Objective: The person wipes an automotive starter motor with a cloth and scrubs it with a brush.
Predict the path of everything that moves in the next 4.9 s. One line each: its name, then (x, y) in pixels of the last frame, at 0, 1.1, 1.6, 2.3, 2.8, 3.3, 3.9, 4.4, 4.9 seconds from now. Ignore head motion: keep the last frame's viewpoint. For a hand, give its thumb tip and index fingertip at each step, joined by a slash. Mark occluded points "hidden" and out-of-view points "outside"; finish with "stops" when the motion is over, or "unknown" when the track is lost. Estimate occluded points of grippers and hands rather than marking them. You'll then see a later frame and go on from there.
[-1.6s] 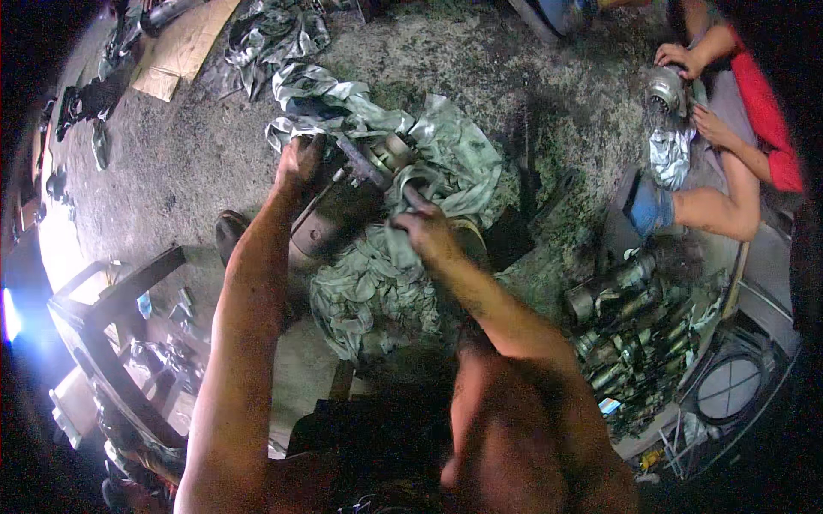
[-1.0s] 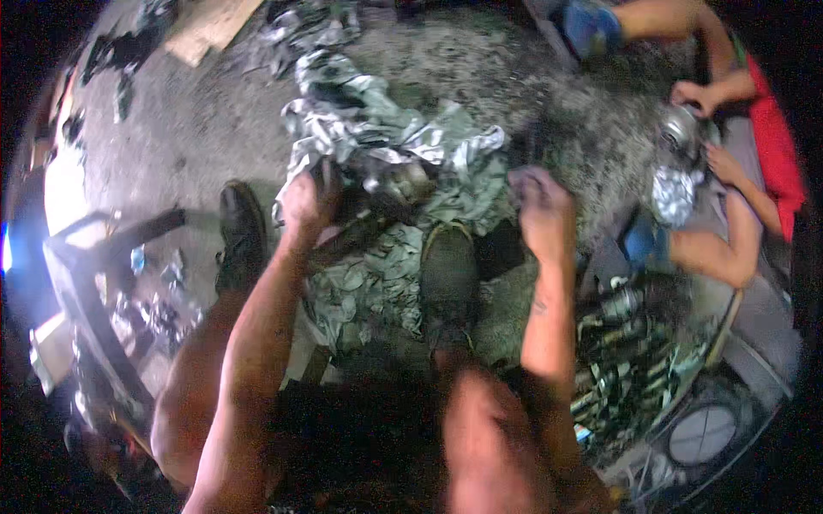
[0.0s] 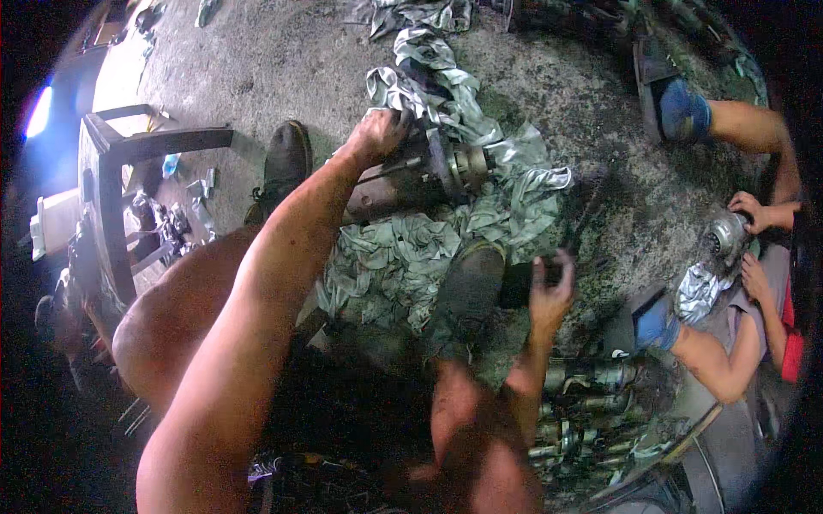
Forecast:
dark metal starter motor: (405, 177) (394, 173) (401, 209) (418, 146) (406, 152) stops
long wire brush: (590, 209) (590, 209) (590, 209) (590, 209) (602, 218) (796, 265) hidden (474, 258) (461, 282)
left hand: (401, 130)/(403, 119) (328, 171)/(361, 177) (334, 179)/(336, 187) (403, 81)/(391, 84) (300, 99)/(296, 88) (97, 333)/(93, 306) (164, 317)/(166, 301) (243, 308)/(247, 300) (290, 322)/(293, 316)
right hand: (539, 258)/(556, 253) (480, 132)/(491, 148) (488, 259)/(490, 258) (469, 251)/(478, 245) (584, 256)/(594, 254) (765, 377)/(756, 351) unknown

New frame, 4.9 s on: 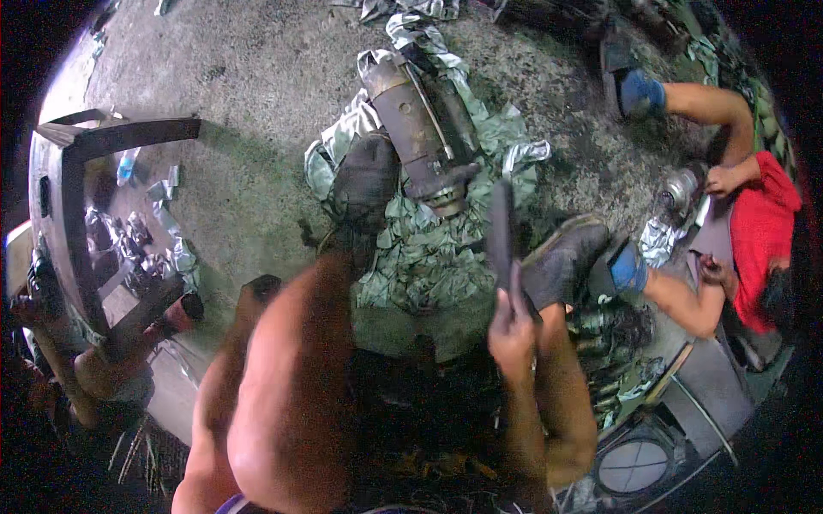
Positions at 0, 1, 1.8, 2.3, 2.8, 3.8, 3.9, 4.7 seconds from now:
long wire brush: (503, 238) (485, 112) (482, 140) (489, 134) (478, 175) (480, 98) (484, 96) (433, 118)
left hand: (284, 317)/(285, 311) (292, 227)/(294, 226) (301, 245)/(284, 199) (298, 240)/(275, 197) (294, 245)/(272, 202) (304, 239)/(282, 197) (295, 243)/(272, 201) (304, 238)/(280, 195)
right hand: (503, 294)/(517, 261) (505, 146)/(515, 120) (512, 192)/(519, 158) (510, 190)/(521, 157) (510, 231)/(522, 188) (500, 197)/(512, 169) (503, 183)/(515, 156) (471, 180)/(480, 142)

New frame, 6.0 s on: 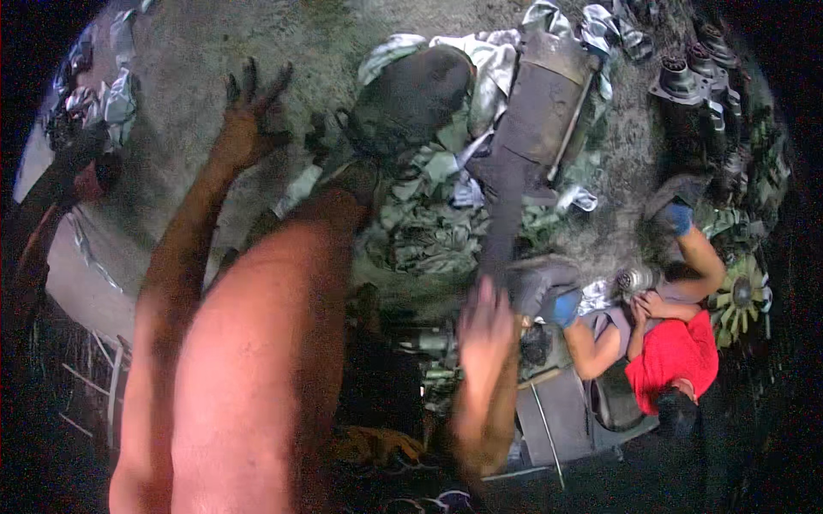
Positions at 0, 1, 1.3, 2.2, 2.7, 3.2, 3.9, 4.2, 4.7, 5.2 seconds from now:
long wire brush: (504, 225) (421, 279) (427, 268) (488, 251) (594, 179) (522, 265) (595, 190) (585, 146) (482, 128) (475, 218)
right hand: (481, 284)/(474, 284) (453, 342)/(496, 305) (456, 337)/(501, 305) (482, 334)/(472, 319) (555, 243)/(531, 244) (493, 312)/(516, 293) (541, 246)/(530, 246) (553, 209)/(543, 220) (452, 212)/(462, 211) (444, 267)/(454, 261)

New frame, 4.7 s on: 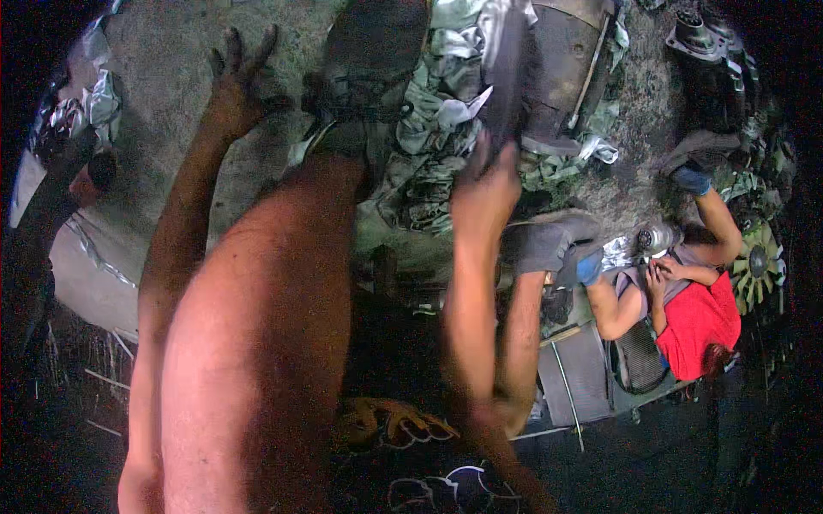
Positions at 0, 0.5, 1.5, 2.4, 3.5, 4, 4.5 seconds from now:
dark metal starter motor: (561, 71) (561, 71) (562, 69) (535, 102) (567, 142) (585, 132) (573, 134)
long wire brush: (507, 80) (502, 174) (549, 179) (520, 187) (549, 213) (539, 195) (531, 256)
left hand: (295, 92)/(287, 27) (298, 80)/(299, 28) outside (573, 33)/(572, 8) (640, 103)/(628, 75) (660, 86)/(642, 75) (648, 81)/(637, 54)
right hand: (477, 167)/(488, 167) (472, 226)/(481, 220) (521, 168)/(511, 150) (599, 229)/(596, 214) (498, 208)/(514, 200) (482, 200)/(499, 196) (523, 239)/(522, 229)

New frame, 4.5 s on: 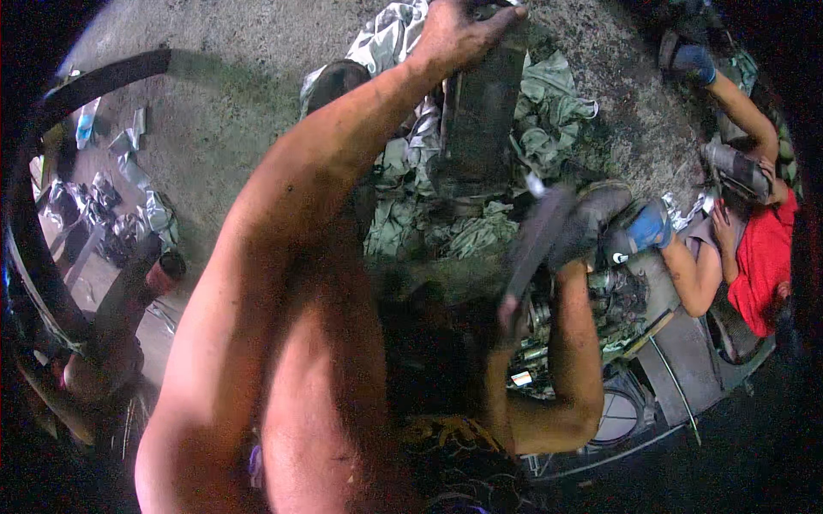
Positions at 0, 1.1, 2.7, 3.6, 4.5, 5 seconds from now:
dark metal starter motor: (481, 109) (457, 114) (461, 120) (472, 112) (472, 113) (489, 120)
long wire brush: (536, 244) (524, 124) (510, 252) (544, 219) (534, 158) (539, 249)
left hand: (519, 12)/outside outside outside stops
right hand: (517, 230)/(520, 222) (513, 193)/(482, 212) (563, 182)/(538, 186) (503, 258)/(528, 224) (534, 200)/(512, 220) (503, 259)/(529, 235)

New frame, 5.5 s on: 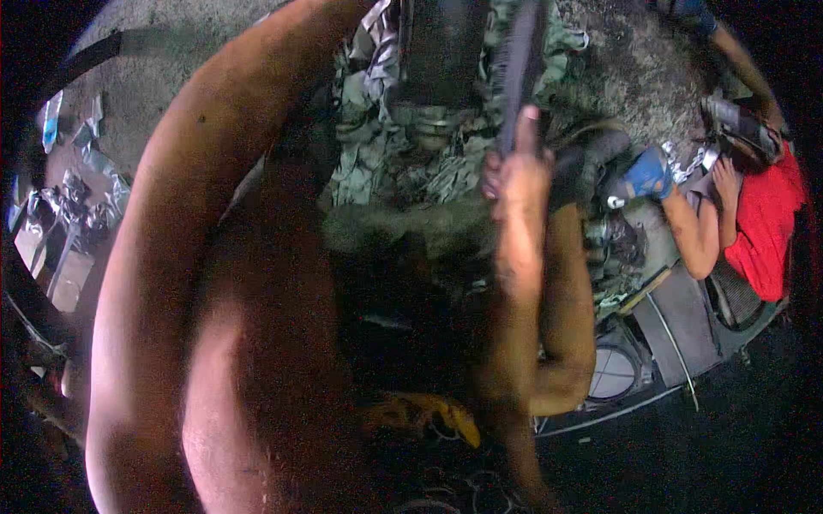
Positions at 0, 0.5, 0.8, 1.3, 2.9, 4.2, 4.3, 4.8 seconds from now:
dark metal starter motor: (441, 54) (453, 48) (449, 58) (447, 46) (424, 43) (426, 42) (428, 41) (416, 38)
long wire brush: (521, 67) (538, 196) (530, 174) (497, 212) (473, 78) (505, 167) (492, 160) (466, 141)
right hand: (488, 152)/(498, 155) (531, 162)/(514, 173) (492, 211)/(482, 193) (567, 126)/(531, 128) (454, 139)/(457, 147) (549, 154)/(533, 152) (523, 139)/(518, 132) (504, 143)/(517, 129)

